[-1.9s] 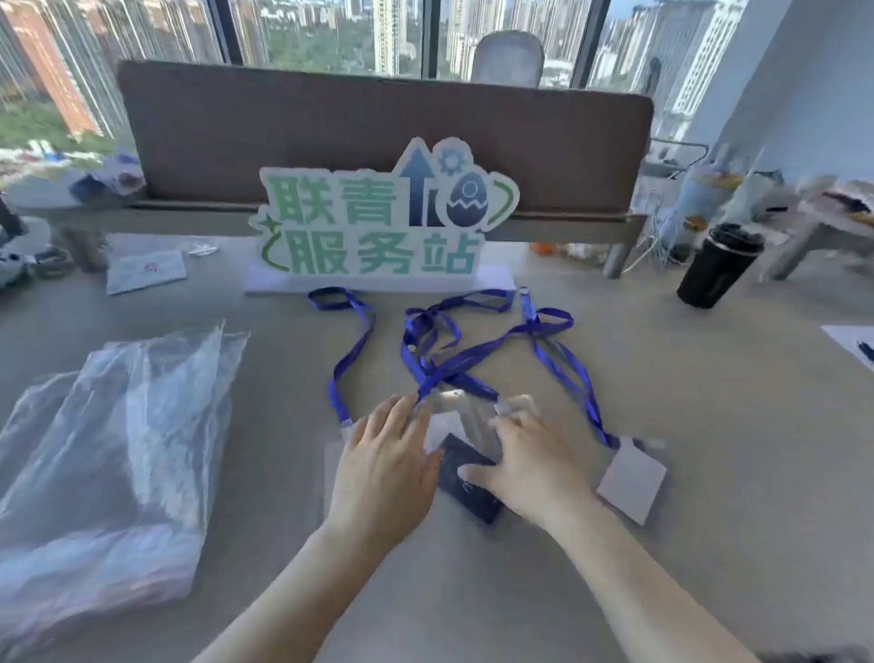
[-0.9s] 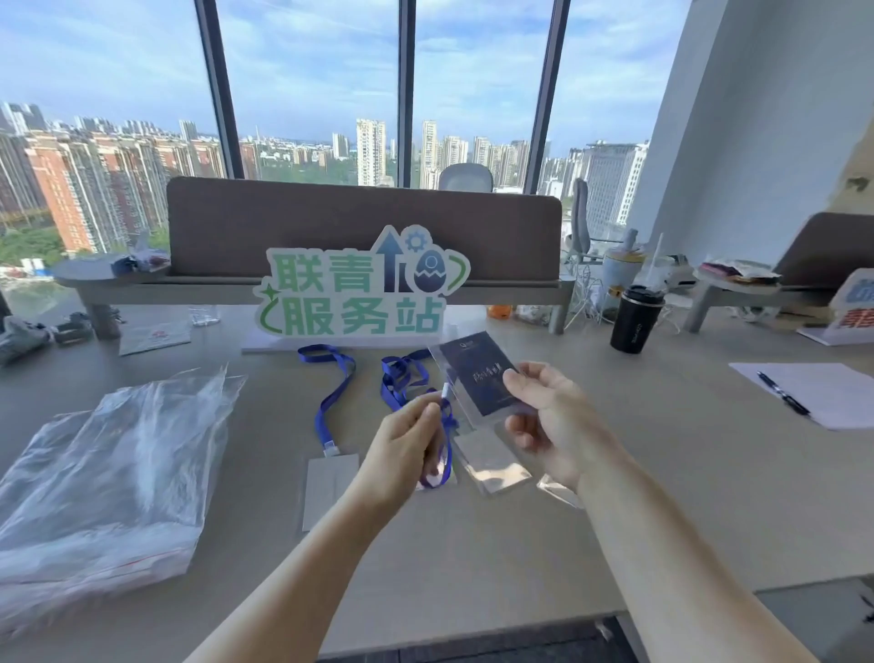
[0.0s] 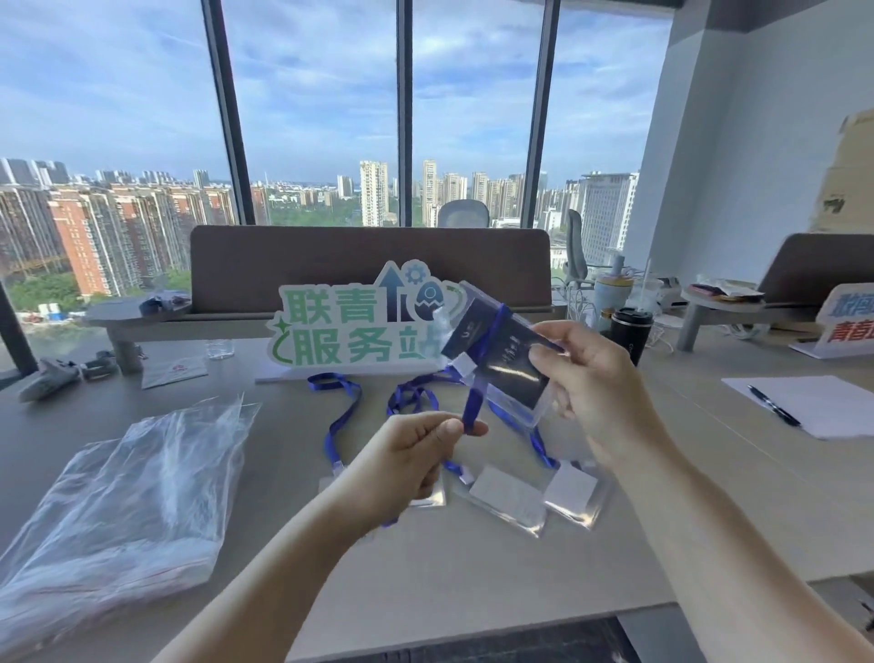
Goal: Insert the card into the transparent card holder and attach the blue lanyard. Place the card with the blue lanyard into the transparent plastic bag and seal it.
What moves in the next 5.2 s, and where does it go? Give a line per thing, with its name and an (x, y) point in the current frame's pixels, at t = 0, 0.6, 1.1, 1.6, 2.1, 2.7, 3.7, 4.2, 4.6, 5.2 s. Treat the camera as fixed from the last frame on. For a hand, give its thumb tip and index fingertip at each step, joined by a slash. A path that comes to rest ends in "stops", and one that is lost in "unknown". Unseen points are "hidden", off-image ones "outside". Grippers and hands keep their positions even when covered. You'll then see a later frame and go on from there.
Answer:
dark card in clear holder with blue lanyard: (500, 355) (457, 440) (415, 415) (392, 445) (385, 482) (363, 512) (324, 533) (294, 534) (283, 493) (313, 585)
clear zip bag: (143, 506) (143, 506) (143, 506) (143, 506) (143, 506) (154, 501) (265, 518) (271, 521) (273, 475) (345, 466)
left hand: (458, 420)/(488, 433) (393, 432)/(415, 468) (367, 460)/(394, 463) (359, 485)/(376, 481) (353, 503)/(339, 530) (97, 581)/(117, 572) (284, 525)/(287, 541) (249, 616)/(260, 558) (158, 486)/(153, 480) (242, 305)/(244, 306)
right hand: (529, 355)/(526, 340) (473, 426)/(461, 400) (433, 402)/(426, 393) (414, 454)/(414, 440) (352, 513)/(357, 474) (332, 535)/(327, 508) (319, 542)/(293, 542) (364, 519)/(362, 511) (339, 417)/(327, 413) (283, 299)/(283, 267)

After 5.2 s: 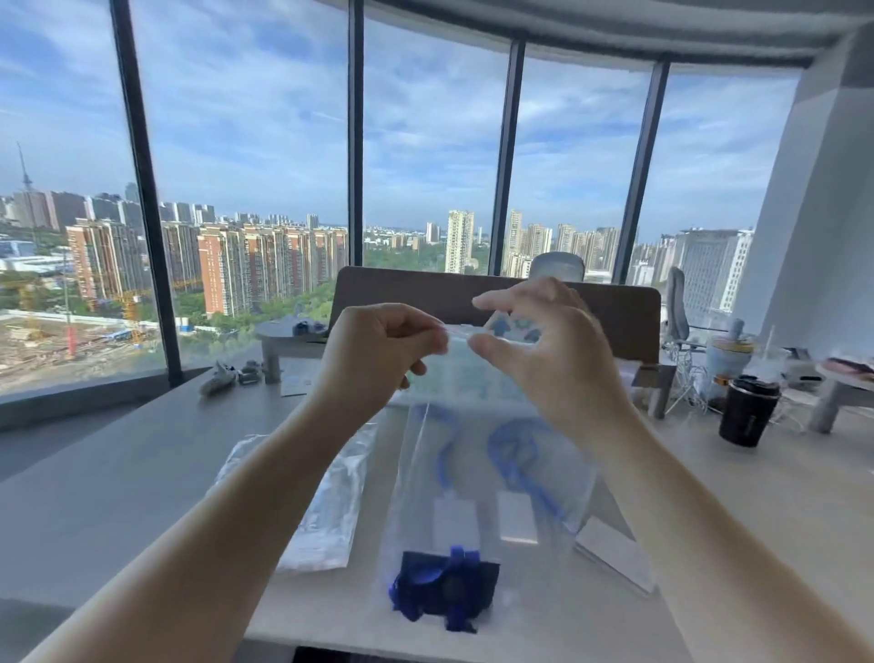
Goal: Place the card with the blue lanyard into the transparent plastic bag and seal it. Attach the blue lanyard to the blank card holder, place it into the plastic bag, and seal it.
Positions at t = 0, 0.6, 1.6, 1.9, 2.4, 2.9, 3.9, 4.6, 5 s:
dark card in clear holder with blue lanyard: (447, 585) (440, 555) (283, 527) (203, 533) (170, 497) (141, 466) stops
blank card holder with blue lanyard: (456, 524) (456, 524) (456, 524) (456, 524) (456, 524) (456, 524) (506, 446) (543, 518) (543, 422)
clear zip bag: (471, 485) (489, 474) (297, 445) (220, 450) (104, 429) (132, 514) stops
left hand: (441, 336)/(445, 336) (461, 343)/(464, 352) (198, 323)/(202, 328) (95, 345)/(99, 344) outside/(4, 418) (226, 504)/(218, 518) (468, 428)/(492, 460) (516, 445)/(514, 469) (518, 484)/(527, 506)
right hand: (474, 334)/(475, 310) (464, 340)/(477, 356) (397, 344)/(401, 362) (274, 320)/(271, 332) (172, 409)/(167, 419) (393, 492)/(416, 497) (519, 454)/(503, 453) (557, 479)/(537, 467) (568, 402)/(557, 384)

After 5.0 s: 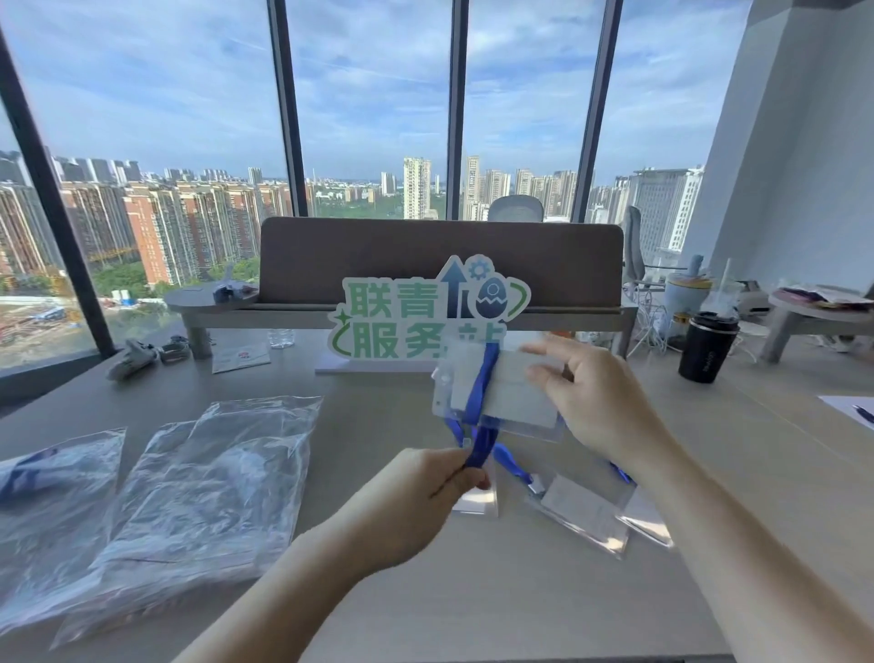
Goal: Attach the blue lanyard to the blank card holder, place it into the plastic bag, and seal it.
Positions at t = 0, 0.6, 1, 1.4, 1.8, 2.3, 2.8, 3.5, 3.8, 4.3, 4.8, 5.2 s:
blank card holder with blue lanyard: (500, 388) (476, 423) (458, 419) (422, 446) (393, 488) (404, 524) (391, 501) (341, 501) (346, 460) (431, 546) (411, 547) (407, 544)
clear zip bag: (221, 488) (221, 488) (221, 488) (221, 488) (235, 487) (289, 497) (313, 502) (287, 505) (319, 434) (406, 472) (409, 473) (385, 481)
left hand: (473, 465)/(485, 489) (424, 468)/(437, 477) (420, 444)/(450, 451) (382, 485)/(400, 499) (172, 556)/(196, 532) (299, 529)/(297, 546) (343, 516)/(342, 532) (266, 569)/(265, 546) (244, 413)/(237, 391) (339, 328)/(342, 324) (360, 319)/(359, 325) (349, 321)/(352, 329)
right hand: (528, 363)/(515, 342) (505, 404)/(480, 395) (488, 402)/(483, 385) (420, 464)/(398, 455) (388, 497)/(387, 474) (400, 527)/(396, 511) (386, 516)/(367, 505) (408, 490)/(403, 482) (422, 357)/(414, 356) (435, 284)/(437, 264) (371, 315)/(378, 326) (361, 313)/(368, 329)

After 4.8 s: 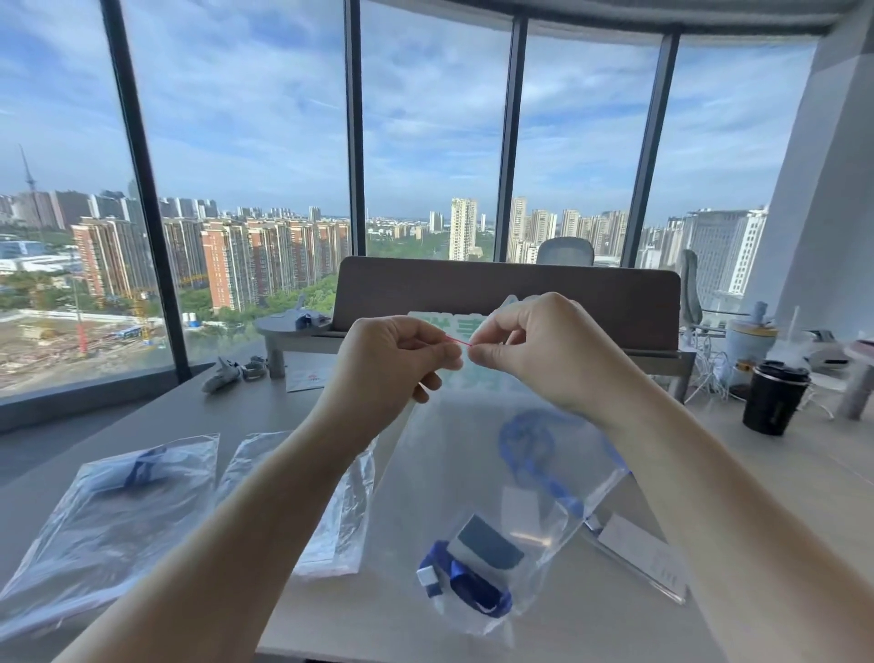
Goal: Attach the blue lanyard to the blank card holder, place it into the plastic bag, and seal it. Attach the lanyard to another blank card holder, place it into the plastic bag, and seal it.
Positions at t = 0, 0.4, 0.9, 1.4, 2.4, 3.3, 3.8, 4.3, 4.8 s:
blank card holder with blue lanyard: (475, 563) (471, 560) (392, 539) (322, 525) (174, 469) stops
blank white card holder with blue lanyard: (522, 514) (522, 514) (522, 514) (522, 514) (522, 514) (533, 488) (602, 417) (608, 522) (578, 408)
clear zip bag: (498, 478) (480, 483) (398, 457) (275, 453) (132, 519) (123, 528) stops
left hand: (456, 348)/(455, 353) (445, 350)/(448, 356) (331, 326)/(337, 334) (170, 330)/(171, 332) (80, 557)/(78, 576) (495, 500)/(508, 485) (549, 445)/(574, 467) (580, 450)/(567, 463) (549, 461)/(561, 482)
right hand: (465, 346)/(470, 355) (456, 344)/(461, 357) (481, 369)/(486, 385) (365, 320)/(367, 337) (260, 514)/(263, 518) (542, 489)/(560, 495) (613, 431)/(611, 415) (611, 474)/(581, 465) (608, 388)/(594, 375)

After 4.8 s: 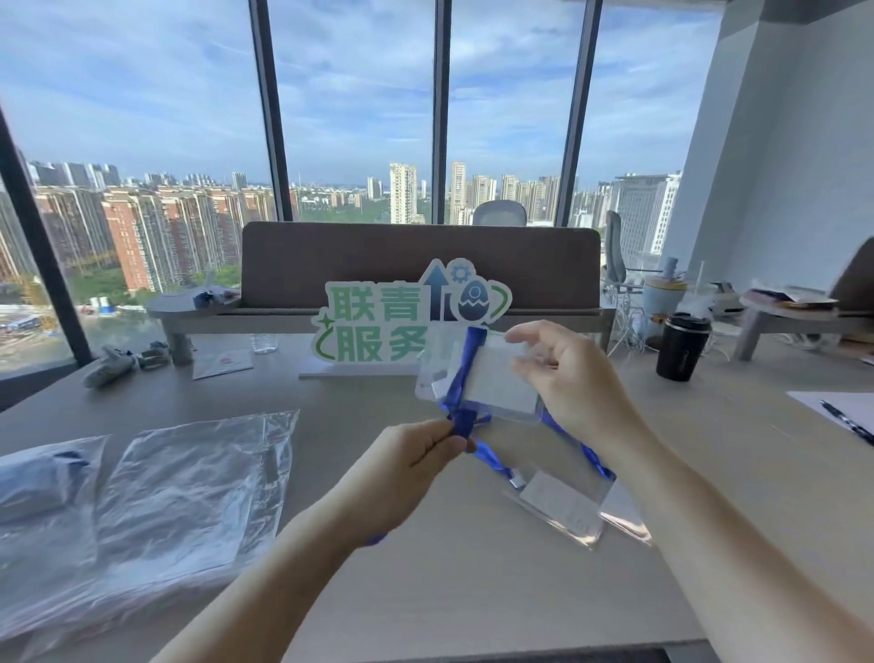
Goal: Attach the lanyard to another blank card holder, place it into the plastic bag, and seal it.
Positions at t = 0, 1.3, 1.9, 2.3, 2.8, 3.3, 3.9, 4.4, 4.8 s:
blank white card holder with blue lanyard: (485, 376) (383, 423) (361, 486) (347, 505) (374, 567) (341, 527) (314, 534) (358, 458) (339, 572)
clear zip bag: (191, 499) (191, 499) (195, 501) (198, 500) (288, 516) (308, 518) (300, 501) (387, 391) (408, 483)
left hand: (458, 435)/(472, 455) (346, 436)/(372, 459) (151, 576)/(181, 527) (191, 546)/(183, 569) (311, 516)/(293, 548) (325, 515)/(315, 547) (259, 565)/(265, 537) (264, 300)/(266, 284) (376, 329)/(377, 315)
right hand: (518, 352)/(504, 340) (393, 422)/(391, 421) (361, 470)/(357, 459) (359, 502)/(348, 483) (383, 559)/(367, 549) (371, 496)/(360, 523) (407, 495)/(393, 489) (464, 250)/(455, 251) (381, 328)/(390, 331)

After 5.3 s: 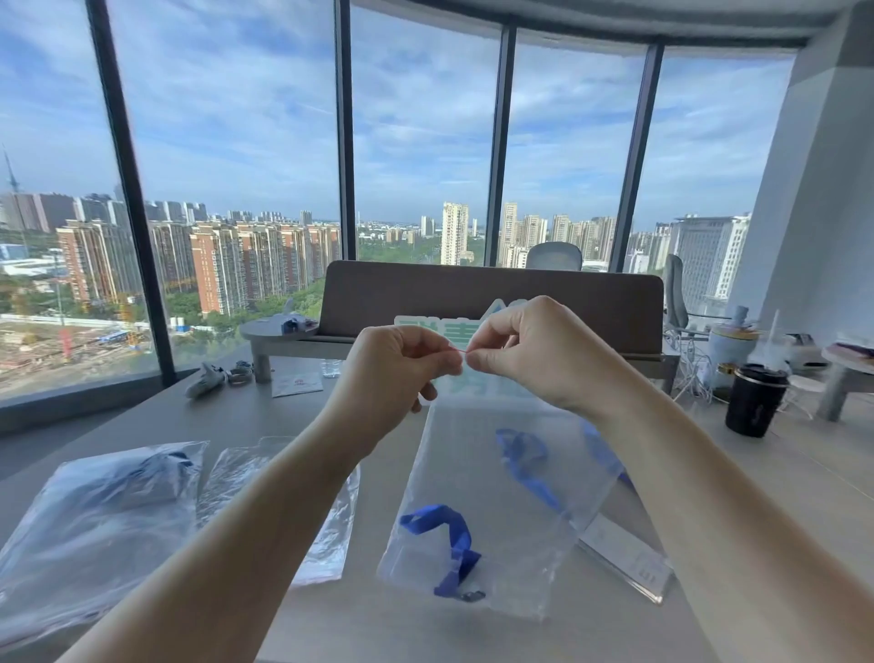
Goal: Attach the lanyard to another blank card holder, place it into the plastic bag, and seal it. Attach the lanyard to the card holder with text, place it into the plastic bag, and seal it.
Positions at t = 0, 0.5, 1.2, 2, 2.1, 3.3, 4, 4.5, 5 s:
blank white card holder with blue lanyard: (434, 552) (418, 555) (336, 538) (74, 409) hidden hidden hidden hidden hidden
printed white card holder with blue lanyard: (625, 555) (625, 555) (625, 555) hidden hidden (621, 560) (658, 453) (651, 539) (592, 428)
clear zip bag: (485, 485) (467, 486) (379, 465) (91, 391) (78, 446) hidden hidden hidden hidden
left hand: (456, 356)/(457, 364) (430, 349)/(435, 362) (294, 335)/(301, 346) outside outside (572, 493)/(577, 478) (611, 498)/(634, 506) (594, 466)/(585, 484) (569, 489)/(595, 508)
right hand: (463, 354)/(468, 363) (472, 357)/(477, 371) (485, 359)/(487, 371) (176, 361)/(179, 369) (171, 434)/(172, 441) (602, 529)/(601, 512) (672, 456)/(658, 438) (634, 498)/(614, 487) (612, 404)/(603, 391)

